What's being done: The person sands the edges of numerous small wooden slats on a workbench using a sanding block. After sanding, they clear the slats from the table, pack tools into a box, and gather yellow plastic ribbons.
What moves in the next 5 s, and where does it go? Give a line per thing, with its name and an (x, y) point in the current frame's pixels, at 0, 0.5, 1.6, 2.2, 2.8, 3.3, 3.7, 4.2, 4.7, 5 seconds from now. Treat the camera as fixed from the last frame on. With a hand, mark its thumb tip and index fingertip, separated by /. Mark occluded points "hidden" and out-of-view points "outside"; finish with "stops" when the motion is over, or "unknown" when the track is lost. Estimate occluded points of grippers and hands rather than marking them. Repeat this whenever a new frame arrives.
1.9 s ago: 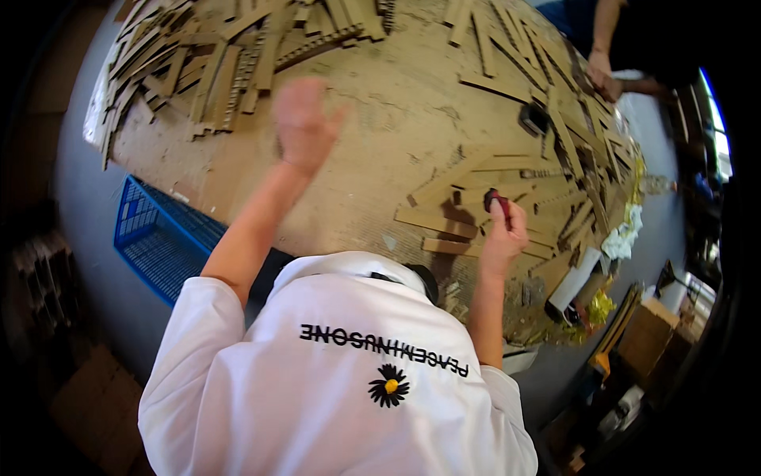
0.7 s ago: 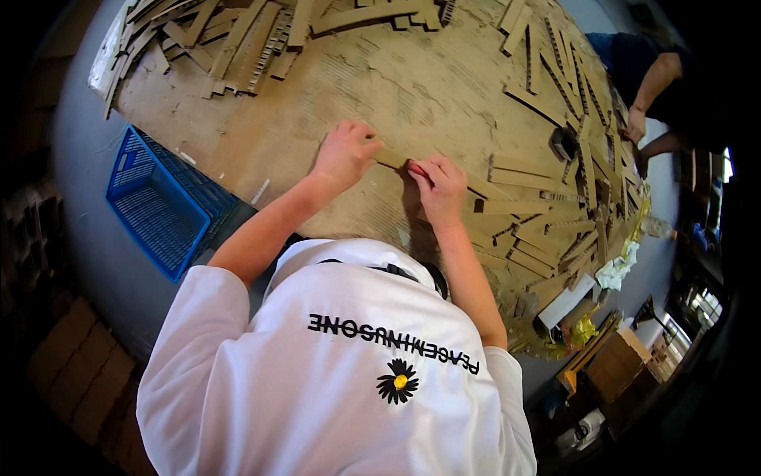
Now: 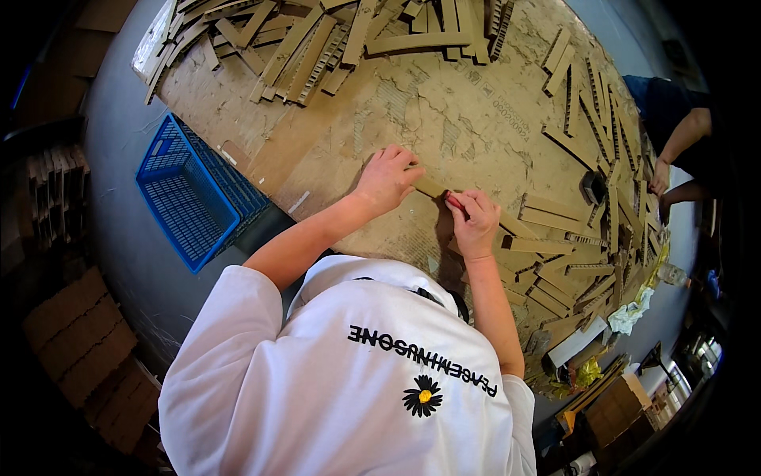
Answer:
small red hand block: (454, 200) (457, 199) (500, 224) (487, 216) (486, 215) (486, 216) (515, 218) (486, 212) stops
brown slat: (511, 224) (511, 224) (476, 206) (470, 203) (470, 203) (469, 203) (417, 62) (387, 49) stops
left hand: (408, 190)/(422, 174) (404, 176)/(415, 162) (443, 209)/(464, 190) (451, 203)/(465, 192) (452, 203)/(465, 193) (447, 204)/(464, 192) (400, 104)/(398, 81) (432, 192)/(445, 173) stops
right hand: (451, 202)/(455, 199) (453, 201)/(458, 199) (497, 225)/(503, 222) (485, 218)/(490, 214) (483, 219)/(489, 215) (483, 219)/(488, 214) (513, 222)/(519, 219) (481, 214)/(488, 211) stops

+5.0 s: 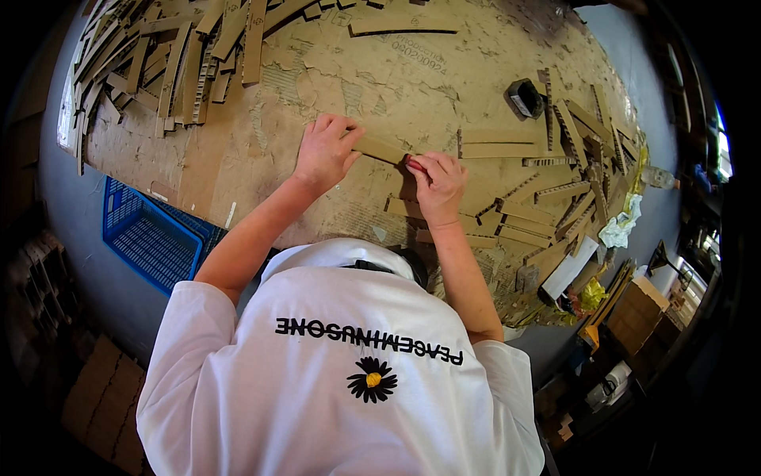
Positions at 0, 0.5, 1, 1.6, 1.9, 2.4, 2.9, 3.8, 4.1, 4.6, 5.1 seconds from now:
small red hand block: (414, 163) (415, 163) (489, 196) (443, 219) (443, 218) (442, 219) (442, 219) (489, 241) (447, 206) (423, 194) (421, 195)
brown slat: (379, 148) (379, 148) (267, 29) hidden hidden hidden hidden hidden hidden hidden hidden
brown slat: (414, 208) (414, 208) (414, 208) (421, 209) (421, 209) (418, 209) (416, 205) (270, 73) stops
brown slat: (457, 238) (457, 238) (457, 238) (457, 238) (457, 238) (457, 238) (457, 238) (456, 222) (417, 188) (404, 181) (402, 180)
left hand: (355, 155)/(362, 133) (353, 154)/(363, 132) (292, 92)/(271, 68) (391, 216)/(407, 196) (392, 216)/(407, 197) (389, 216)/(407, 197) (392, 211)/(402, 196) (405, 206)/(413, 201) (365, 173)/(383, 160) stops
right hand: (413, 167)/(417, 162) (412, 168)/(416, 162) (484, 198)/(493, 194) (442, 223)/(446, 217) (443, 224)/(447, 218) (441, 223)/(446, 218) (441, 219)/(446, 216) (487, 241)/(494, 237) (444, 210)/(449, 206) (419, 197)/(425, 192) (419, 198)/(423, 193)

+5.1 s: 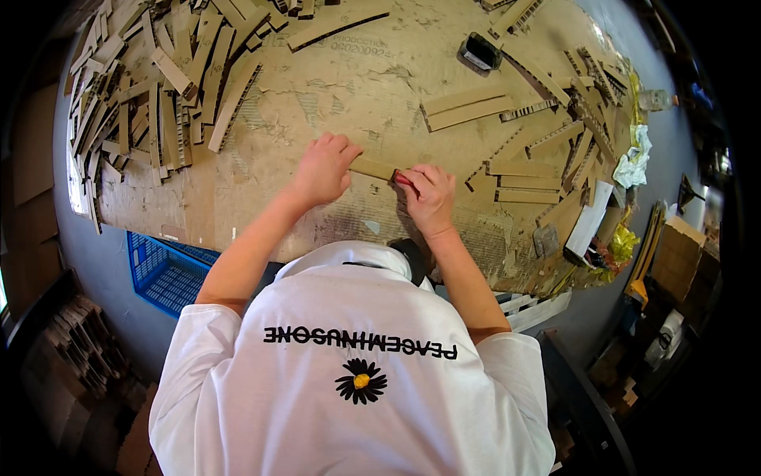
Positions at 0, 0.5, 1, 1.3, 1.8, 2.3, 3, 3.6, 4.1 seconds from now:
small red hand block: (402, 178) (398, 181) (399, 178) (433, 148) (402, 145) (392, 140) (390, 139) (398, 156) (391, 153)
pair of brown slats: (465, 107) (466, 106) (371, 130) (368, 139) (359, 137) stops
left hand: (350, 172)/(356, 153) (442, 129)/(446, 97) (321, 135)/(338, 107) (318, 144)/(331, 115) stops
right hand: (402, 182)/(403, 176) (398, 184)/(403, 178) (400, 181)/(403, 176) (431, 150)/(436, 147) (401, 147)/(404, 142) (391, 142)/(394, 138) (389, 142)/(391, 138) (397, 158)/(399, 154) (389, 156)/(392, 153)

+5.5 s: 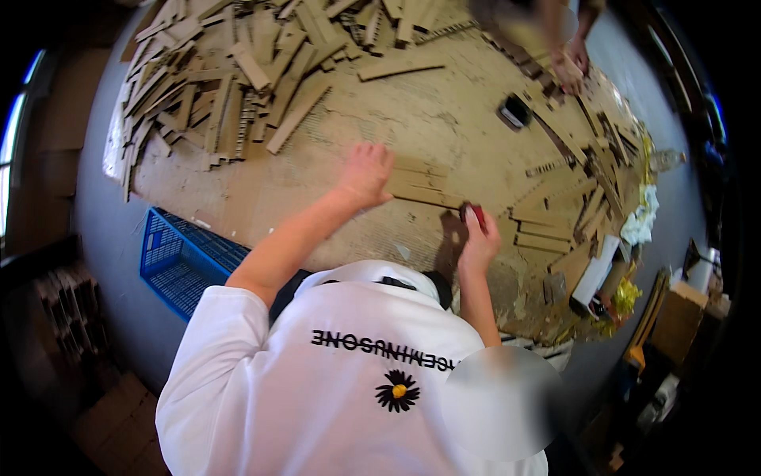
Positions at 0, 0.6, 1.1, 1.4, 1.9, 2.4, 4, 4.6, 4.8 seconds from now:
small red hand block: (473, 213) (480, 262) (516, 308) (534, 310) (519, 248) (508, 238) (504, 249) stops
brown slat: (539, 217) (539, 217) (537, 210) (472, 179) stops
bunch of brown slats: (543, 237) (543, 237) (554, 241) (551, 247) (490, 242) (490, 240) hidden (489, 241) (489, 241)
left hand: (386, 195)/(390, 156) (258, 65)/(219, 48) (521, 247)/(534, 218) (520, 255)/(534, 228) (461, 253)/(479, 215) (472, 260)/(480, 216) unknown
right hand: (470, 211)/(472, 208) (476, 260)/(482, 256) (515, 308)/(517, 307) (534, 308)/(535, 307) (518, 251)/(521, 245) (505, 239)/(509, 235) (501, 253)/(505, 248) stops

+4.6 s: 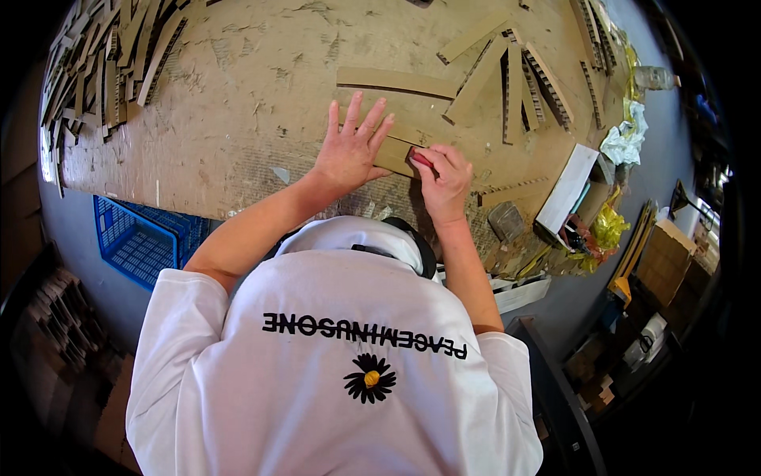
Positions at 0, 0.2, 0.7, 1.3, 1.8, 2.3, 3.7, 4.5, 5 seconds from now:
small red hand block: (420, 157) (420, 157) (419, 157) (418, 155) (426, 178) (420, 174) (463, 148) (419, 84) (418, 85)
bunch of brown slats: (398, 148) (398, 147) (398, 148) (399, 148) hidden hidden (245, 63) hidden hidden
right hand: (417, 162)/(421, 155) (417, 161)/(421, 154) (417, 161)/(420, 154) (416, 160)/(419, 152) (424, 182)/(428, 176) (418, 178)/(421, 173) (458, 151)/(464, 143) (414, 89)/(419, 84) (414, 87)/(419, 83)

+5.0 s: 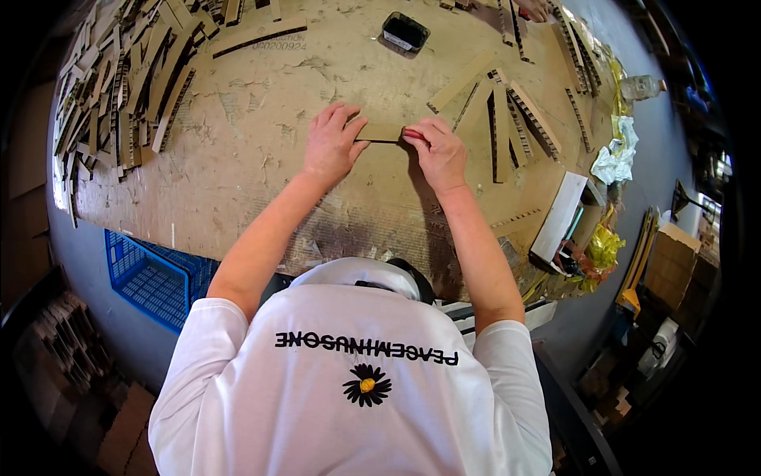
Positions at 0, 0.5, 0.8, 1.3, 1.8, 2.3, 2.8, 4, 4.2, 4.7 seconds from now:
small red hand block: (411, 134) (458, 126) (540, 218) (528, 265) (433, 187) (432, 188) (432, 188) (475, 210) (448, 187) (421, 149)
brown slat: (379, 133) (369, 116) (238, 84) stops
brown slat: hidden hidden hidden (506, 215) (413, 181) (411, 180) (411, 179) hidden hidden hidden
brown slat: (463, 126) (463, 126) (463, 126) (463, 126) (463, 126) (463, 126) (463, 126) (439, 127) (409, 149) (395, 147)
left hand: (363, 143)/(365, 119) (336, 133)/(330, 111) (381, 141)/(383, 129) (469, 211)/(474, 204) (383, 178)/(403, 165) (389, 185)/(401, 167) (389, 183)/(397, 169) (400, 144)/(406, 122) (366, 156)/(380, 138) (371, 153)/(383, 139)
right hand: (408, 137)/(412, 133) (453, 129)/(455, 125) (539, 214)/(544, 213) (526, 263)/(531, 262) (431, 190)/(435, 184) (432, 190)/(434, 184) (429, 190)/(431, 185) (471, 210)/(478, 204) (445, 189)/(449, 183) (418, 153)/(421, 148)

